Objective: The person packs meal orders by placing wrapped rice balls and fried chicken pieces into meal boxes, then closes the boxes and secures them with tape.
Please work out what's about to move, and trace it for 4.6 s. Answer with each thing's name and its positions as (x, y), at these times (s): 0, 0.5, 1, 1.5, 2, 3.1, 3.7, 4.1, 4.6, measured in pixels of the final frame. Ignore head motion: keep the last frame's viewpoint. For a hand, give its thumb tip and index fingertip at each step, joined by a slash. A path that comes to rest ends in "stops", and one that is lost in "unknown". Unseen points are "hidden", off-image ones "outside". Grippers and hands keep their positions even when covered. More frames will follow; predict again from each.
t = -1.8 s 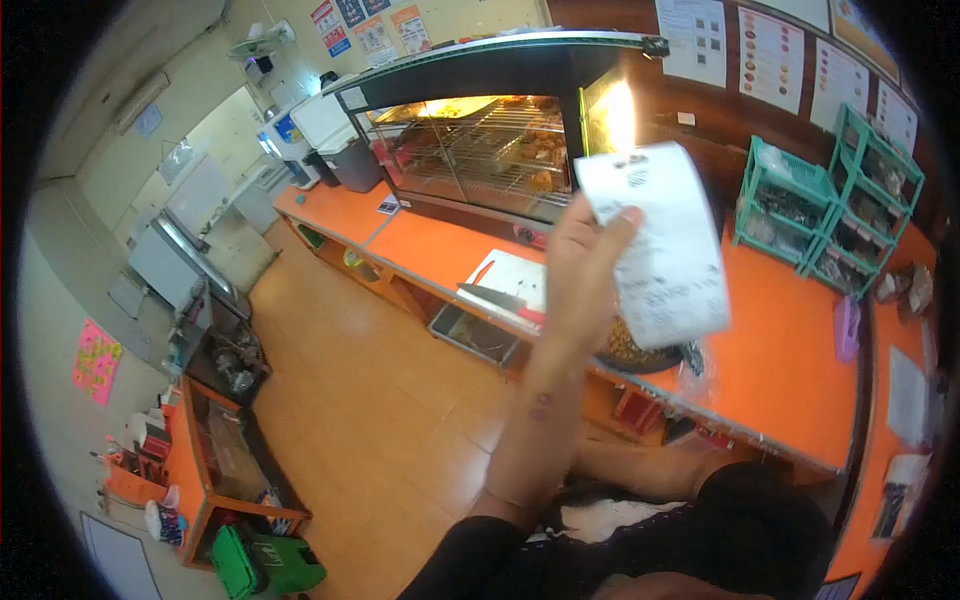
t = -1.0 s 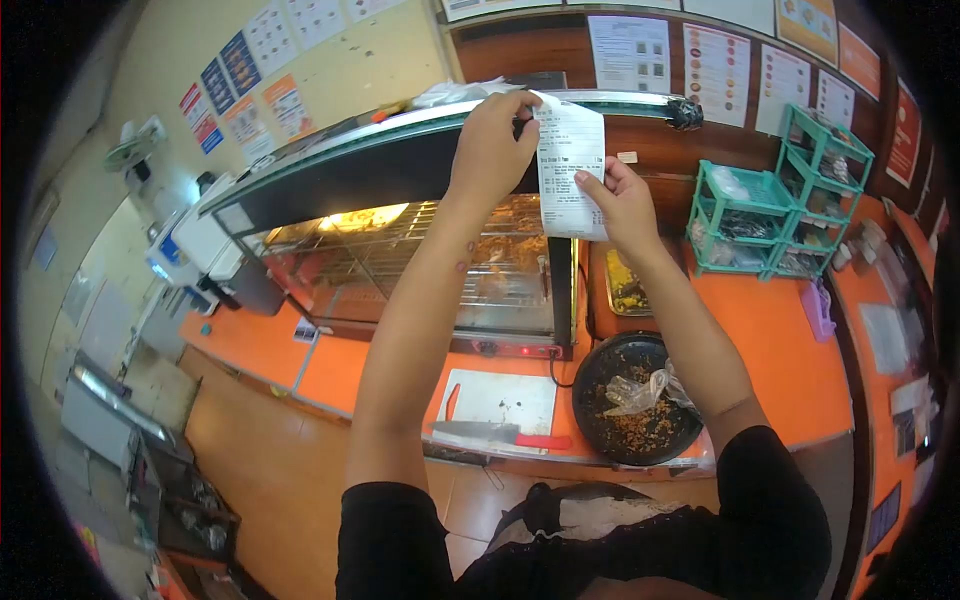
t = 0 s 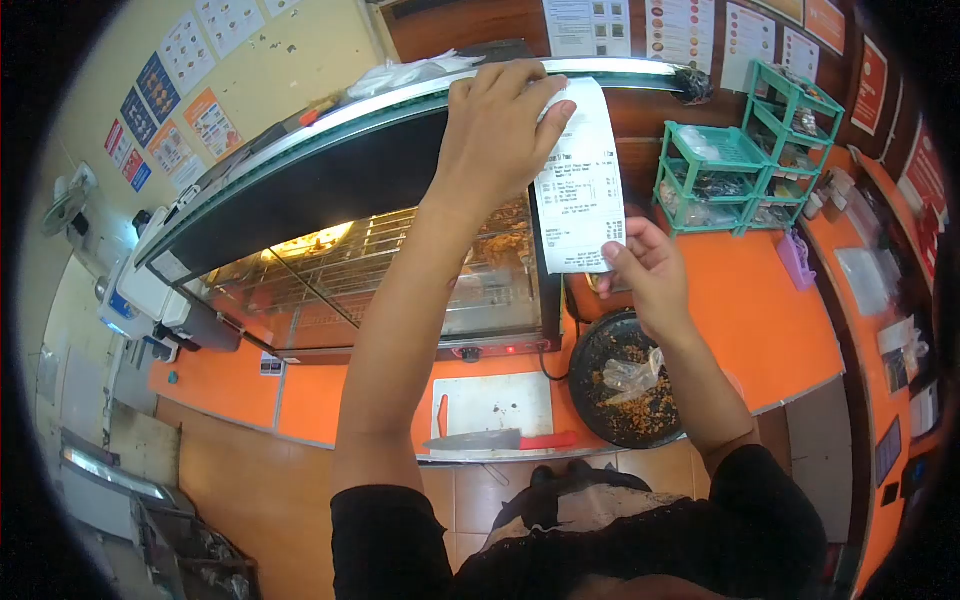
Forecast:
white paper receipt: (581, 177) (580, 170) (569, 168) (517, 191) stops
left hand: (566, 110)/(561, 85) (542, 93)/(535, 83) (542, 94)/(528, 93) (621, 436)/(628, 435) (434, 573)/(460, 566) (183, 533)/(198, 532) (216, 583)/(226, 583) outside outside
right hand: (607, 245)/(603, 236) (602, 245)/(598, 243) (589, 244)/(588, 245) (588, 241)/(584, 230) (312, 426)/(312, 429) (223, 529)/(231, 530) (240, 525)/(243, 524) (198, 596)/(200, 594) unknown

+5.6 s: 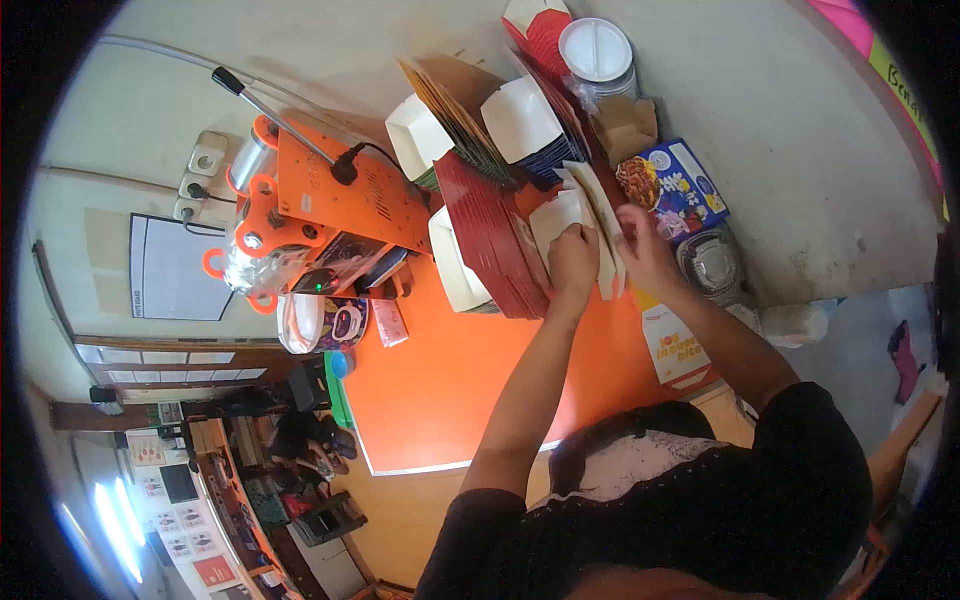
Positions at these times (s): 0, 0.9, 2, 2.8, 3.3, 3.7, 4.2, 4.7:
small red and white meal box: hidden (396, 515) outside outside stops
large red and white meal box: hidden (527, 236) outside outside outside outside stops
left hand: (588, 224)/(584, 236) (368, 589)/(364, 577) outside outside outside outside stops
right hand: (622, 238)/(620, 213) (675, 343)/(686, 289) outside outside outside outside stops

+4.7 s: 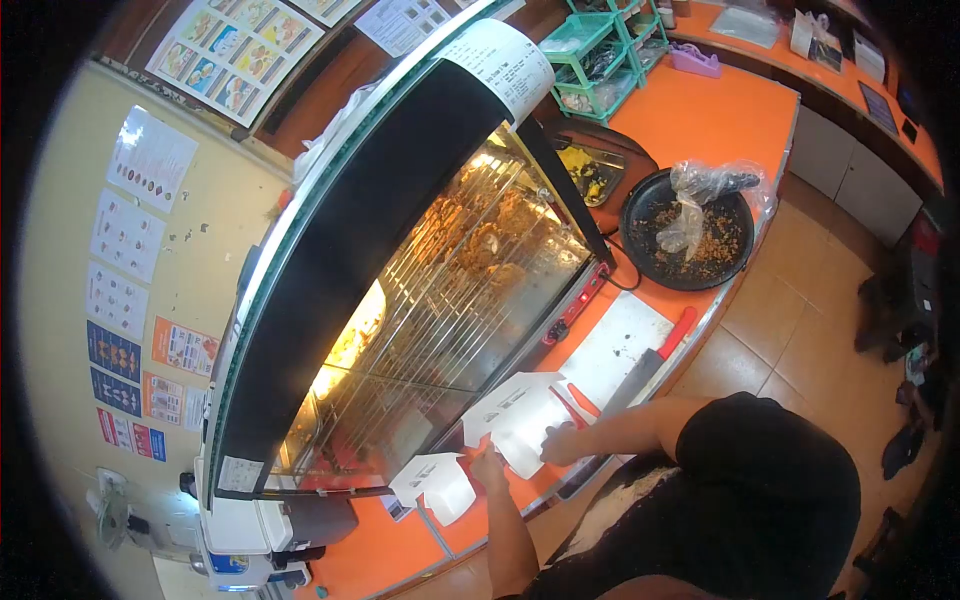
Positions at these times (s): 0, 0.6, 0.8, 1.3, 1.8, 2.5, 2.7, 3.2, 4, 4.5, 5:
clear plastic glove: (682, 228) (682, 228) (682, 228) (681, 226) (661, 263) (679, 231) (678, 219) (690, 266) hidden hidden hidden
left hand: (489, 443)/(495, 446) (507, 446)/(511, 447) (502, 454)/(507, 455) (519, 485)/(526, 481) (683, 262)/(670, 266) (723, 265)/(715, 258) (711, 370)/(705, 363) (691, 557)/(690, 561) outside (340, 570)/(340, 572) (346, 563)/(342, 566)
right hand: (560, 459)/(554, 457) (558, 462)/(552, 457) (554, 462)/(543, 457) (695, 206)/(701, 196) (682, 282)/(679, 278) (703, 237)/(696, 226) (702, 229)/(695, 217) (645, 500)/(634, 501) outside (261, 545)/(259, 542) (310, 507)/(314, 506)

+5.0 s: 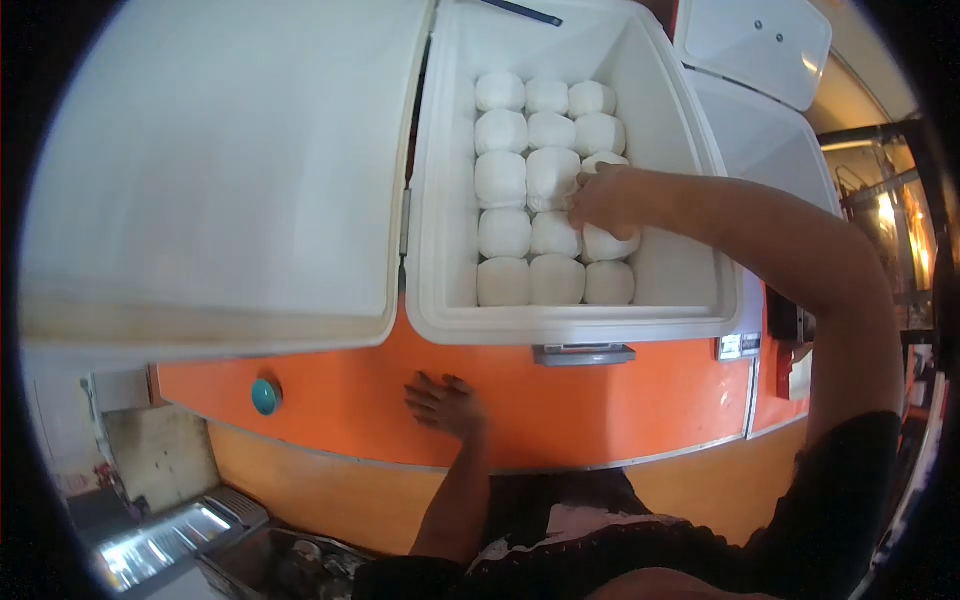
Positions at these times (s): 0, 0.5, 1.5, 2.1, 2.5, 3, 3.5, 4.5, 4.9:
clear plastic glove: hidden hidden hidden hidden hidden hidden hidden (908, 357) (925, 379)
white wrapped rice ball: (609, 238) (611, 241) (531, 468) (503, 458) (530, 448) (682, 432) (743, 418) (835, 365) (835, 363)
white wrapped rice ball: (609, 283) (609, 283) (612, 280) (624, 274) (867, 397) (817, 406) (812, 368) stops
left hand: (448, 376)/(416, 375) (452, 380)/(426, 374) (487, 476)/(551, 410) (503, 491)/(539, 431) (602, 506)/(604, 453) (762, 459)/(757, 436) (817, 434)/(812, 413) (880, 383)/(878, 378) (905, 373)/(906, 368)
right hand: (623, 232)/(588, 225) (626, 245)/(594, 213) (612, 297)/(586, 260) (613, 276)/(603, 268) (896, 357)/(851, 305) (826, 403)/(819, 394) (814, 374)/(817, 355) (890, 344)/(888, 347) (910, 371)/(905, 363)

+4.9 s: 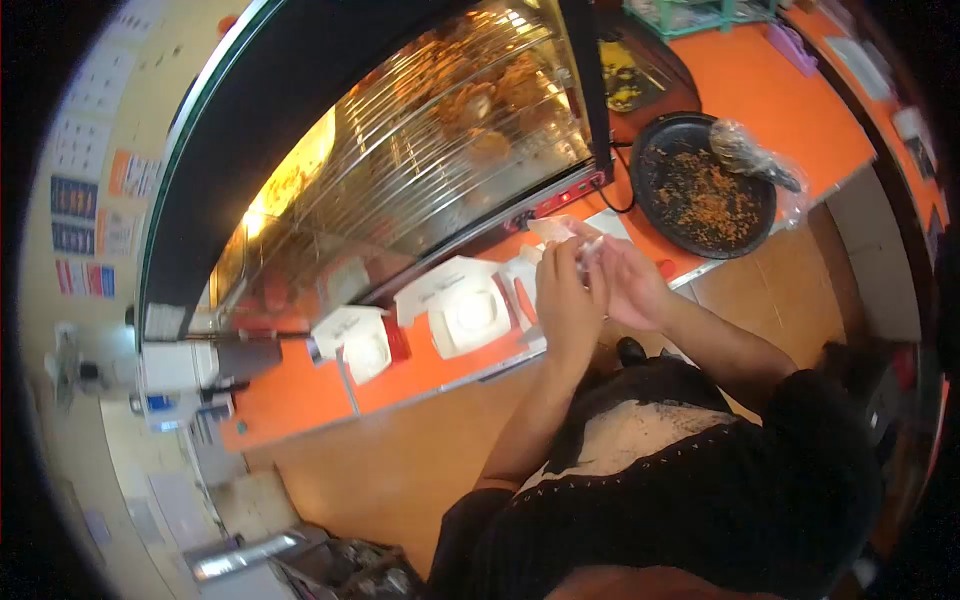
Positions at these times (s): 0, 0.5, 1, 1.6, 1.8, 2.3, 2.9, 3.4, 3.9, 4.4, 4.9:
clear plastic glove: (561, 240) (496, 336) (462, 379) (418, 390) (402, 391) (301, 414) (292, 381) (282, 333) (299, 305) (302, 305) (315, 367)
sliding glass door: (285, 270) (285, 270) (285, 270) (285, 270) (285, 270) (285, 270) (285, 270) (295, 289) (331, 254) stops
fried chicken piece: hidden hidden hidden hidden hidden hidden (274, 324) (274, 324) (288, 298) (296, 294) (315, 348)
left hand: (594, 253)/(581, 241) (493, 354)/(484, 352) (478, 399)/(464, 402) (422, 412)/(423, 383) (408, 415)/(405, 385) (313, 431)/(300, 405) (269, 367)/(275, 354) (277, 323)/(274, 323) (295, 297)/(297, 300) (304, 288)/(303, 290) (312, 350)/(310, 334)
right hand: (607, 235)/(564, 230) (525, 319)/(524, 309) (480, 378)/(484, 363) (461, 422)/(450, 418) (441, 418)/(432, 415) (323, 422)/(319, 417) (320, 417)/(314, 413) (424, 407)/(423, 406) (444, 404)/(445, 401) (440, 401)/(443, 398) (438, 394)/(440, 391)

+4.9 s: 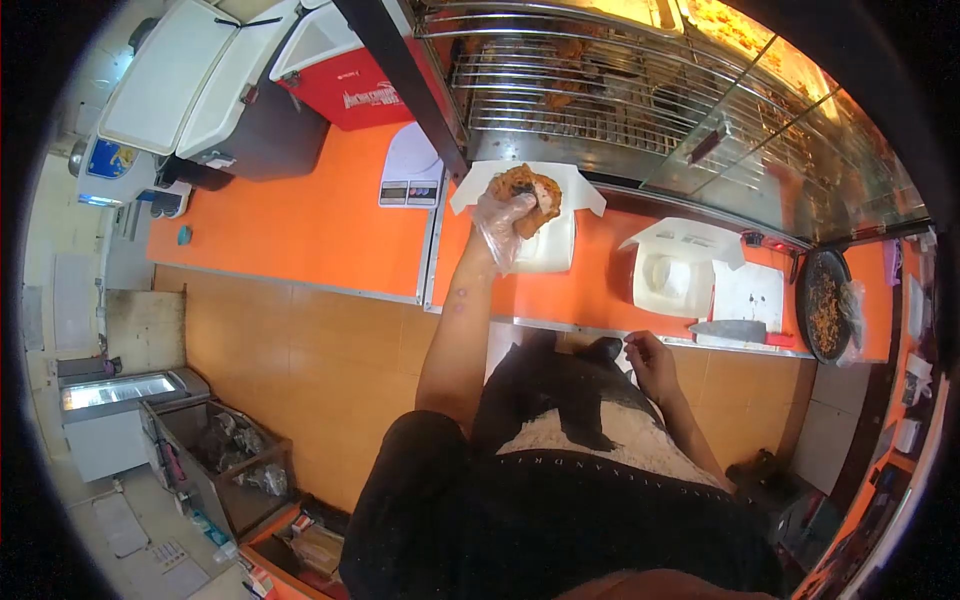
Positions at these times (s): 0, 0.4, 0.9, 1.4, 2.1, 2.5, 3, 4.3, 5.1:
clear plastic glove: (501, 222) (523, 237) (532, 236) (528, 234) (507, 227) (495, 117) (550, 102) (550, 225) (512, 253)
fried chicken piece: (528, 196) (544, 227) (555, 239) (554, 237) (539, 223) (495, 105) hidden hidden hidden
round fried chicken piece: (558, 93) (558, 93) (558, 93) (558, 93) (558, 93) (558, 93) (554, 87) (553, 247) (554, 236)
left hand: (531, 198)/(526, 172) (560, 225)/(544, 210) (565, 235)/(559, 230) (556, 236)/(550, 222) (540, 211)/(527, 196) (497, 90)/(481, 84) (578, 96)/(567, 83) (571, 240)/(567, 233) (497, 220)/(500, 193)
right hand: (629, 347)/(630, 342) (623, 352)/(623, 347) (625, 360)/(626, 351) (626, 364)/(628, 355) (626, 366)/(627, 358) (625, 365)/(627, 357) (632, 371)/(634, 363) (626, 370)/(628, 362) (538, 318)/(541, 305)

